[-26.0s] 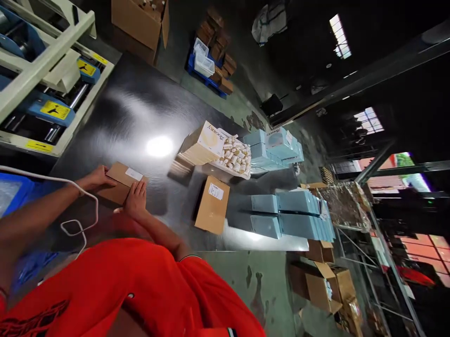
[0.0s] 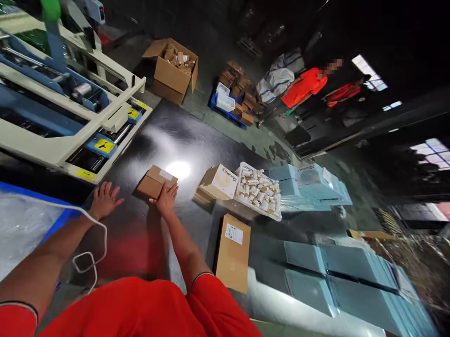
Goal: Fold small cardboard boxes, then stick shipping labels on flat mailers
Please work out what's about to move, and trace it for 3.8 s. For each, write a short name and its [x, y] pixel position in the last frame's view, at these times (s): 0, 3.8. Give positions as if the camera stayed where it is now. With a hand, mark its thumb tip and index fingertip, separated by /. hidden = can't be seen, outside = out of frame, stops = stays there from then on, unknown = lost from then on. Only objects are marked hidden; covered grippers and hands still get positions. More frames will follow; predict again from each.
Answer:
small brown cardboard box: [156, 184] [160, 238]
left hand: [121, 196]/[117, 188] [152, 262]/[154, 256]
right hand: [149, 201]/[167, 182] [166, 229]/[165, 228]

